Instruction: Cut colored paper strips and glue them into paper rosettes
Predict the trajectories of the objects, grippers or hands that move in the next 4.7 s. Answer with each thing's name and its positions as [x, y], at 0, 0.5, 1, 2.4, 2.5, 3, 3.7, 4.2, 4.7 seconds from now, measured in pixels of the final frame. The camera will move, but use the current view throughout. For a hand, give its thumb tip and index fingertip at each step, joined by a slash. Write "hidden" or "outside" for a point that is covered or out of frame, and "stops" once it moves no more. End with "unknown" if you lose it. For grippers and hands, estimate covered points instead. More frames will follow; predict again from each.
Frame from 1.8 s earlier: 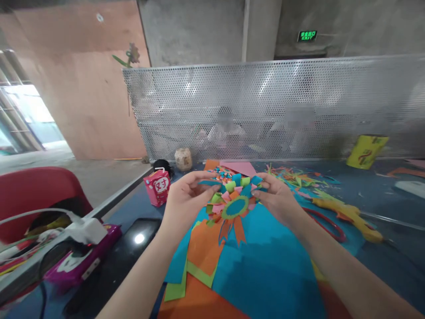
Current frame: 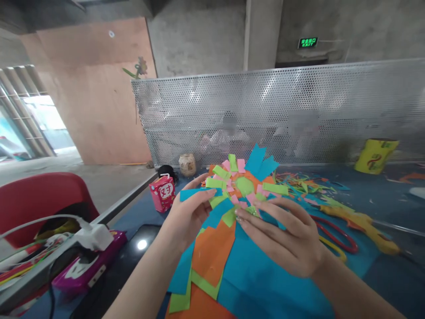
multicolored paper rosette with ribbon tails: [244, 186] [242, 188] [240, 188] [237, 222] [236, 220] [237, 206] [235, 190] [225, 188] [224, 189]
yellow hot glue gun: [357, 220] [357, 220] [357, 220] [357, 220] [357, 220] [357, 220] [357, 220] [342, 211] [320, 207]
left hand: [216, 188]/[211, 172] [219, 190]/[206, 171] [218, 190]/[205, 173] [223, 190]/[218, 195] [222, 190]/[218, 193] [195, 168]/[205, 179] [227, 198]/[227, 195] [223, 195]/[225, 194] [224, 196]/[223, 195]
right hand: [251, 228]/[239, 230] [244, 239]/[234, 232] [242, 236]/[232, 228] [253, 202]/[253, 191] [253, 201]/[253, 191] [260, 194]/[260, 184] [272, 205]/[260, 209] [331, 208]/[358, 216] unknown

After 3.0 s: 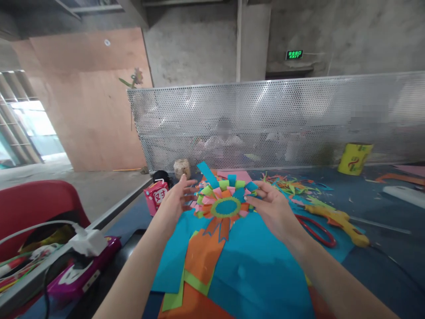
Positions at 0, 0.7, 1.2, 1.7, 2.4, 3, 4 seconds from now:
multicolored paper rosette with ribbon tails: [226, 206] [224, 193] [216, 191] stops
yellow hot glue gun: [334, 217] [334, 217] [324, 210] [302, 207] [255, 199] [254, 200] [254, 204]
left hand: [188, 173]/[198, 183] [217, 200]/[217, 197] [214, 198]/[216, 197] [216, 199]/[214, 198] [221, 201]/[216, 200] [219, 201]/[214, 201] [217, 200]/[213, 199]
right hand: [246, 195]/[246, 186] [256, 205]/[246, 209] [314, 208]/[338, 214] unknown

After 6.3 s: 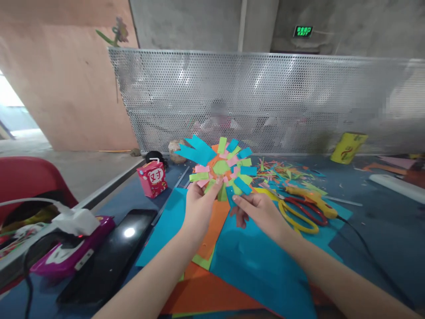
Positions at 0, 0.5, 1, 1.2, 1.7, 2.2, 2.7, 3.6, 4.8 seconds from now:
multicolored paper rosette with ribbon tails: [221, 167] [218, 169] [214, 168] [214, 167] [218, 168] [219, 168] [220, 168] [225, 171] [248, 190]
left hand: [225, 178]/[221, 179] [222, 178]/[216, 179] [219, 176]/[212, 177] [219, 176]/[213, 176] [224, 178]/[217, 177] [223, 178]/[217, 177] [223, 179]/[219, 179] [231, 181]/[227, 180] [225, 184]/[234, 193]
right hand: [230, 195]/[234, 216] [231, 210]/[232, 212] [231, 220]/[228, 219] [232, 218]/[231, 221] [233, 217]/[235, 221] [234, 209]/[237, 218] [236, 209]/[236, 220] [233, 192]/[237, 217] [262, 191]/[261, 169]

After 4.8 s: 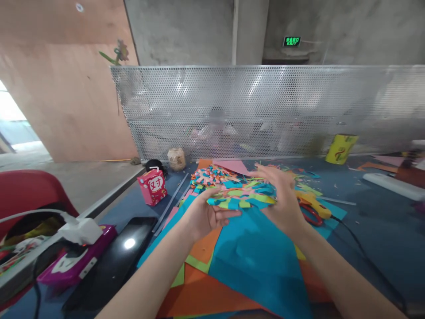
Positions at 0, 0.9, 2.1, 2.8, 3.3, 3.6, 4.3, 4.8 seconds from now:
multicolored paper rosette with ribbon tails: [242, 194] [237, 205] [243, 192] [240, 192] [240, 193] [241, 192] [240, 200] [237, 205]
left hand: [221, 189]/[229, 197] [219, 178]/[216, 174] [214, 181]/[220, 179] [223, 191]/[220, 182] [221, 190]/[220, 182] [219, 189]/[220, 180] [213, 175]/[216, 167] [214, 177]/[211, 172]
right hand: [255, 194]/[252, 174] [250, 202]/[250, 196] [258, 211]/[254, 216] [252, 214]/[250, 216] [250, 215]/[250, 215] [251, 213]/[251, 214] [255, 197]/[261, 199] [251, 201]/[252, 199]

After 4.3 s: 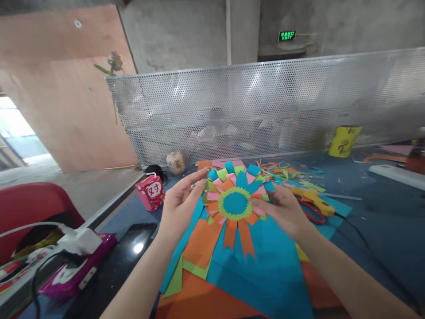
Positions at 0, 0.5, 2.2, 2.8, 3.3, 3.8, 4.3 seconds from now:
multicolored paper rosette with ribbon tails: [235, 204] [232, 209] [201, 210] [215, 206] stops
left hand: [204, 180]/[208, 171] [206, 182]/[204, 177] [198, 193]/[188, 175] [229, 224]/[244, 210] [229, 215]/[245, 200] [231, 225]/[245, 201] [233, 207]/[242, 196]
right hand: [249, 200]/[257, 202] [245, 204]/[248, 202] [308, 196]/[322, 197] [257, 233]/[244, 227] stops

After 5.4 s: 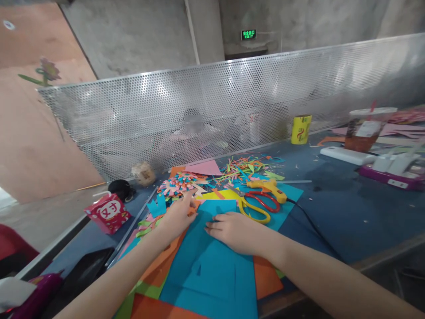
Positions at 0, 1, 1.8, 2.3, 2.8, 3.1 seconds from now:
left hand: [194, 211]/[197, 190] [188, 215]/[189, 204] [146, 265]/[168, 247] [146, 263]/[160, 239] [142, 260]/[150, 231] [136, 266]/[161, 236]

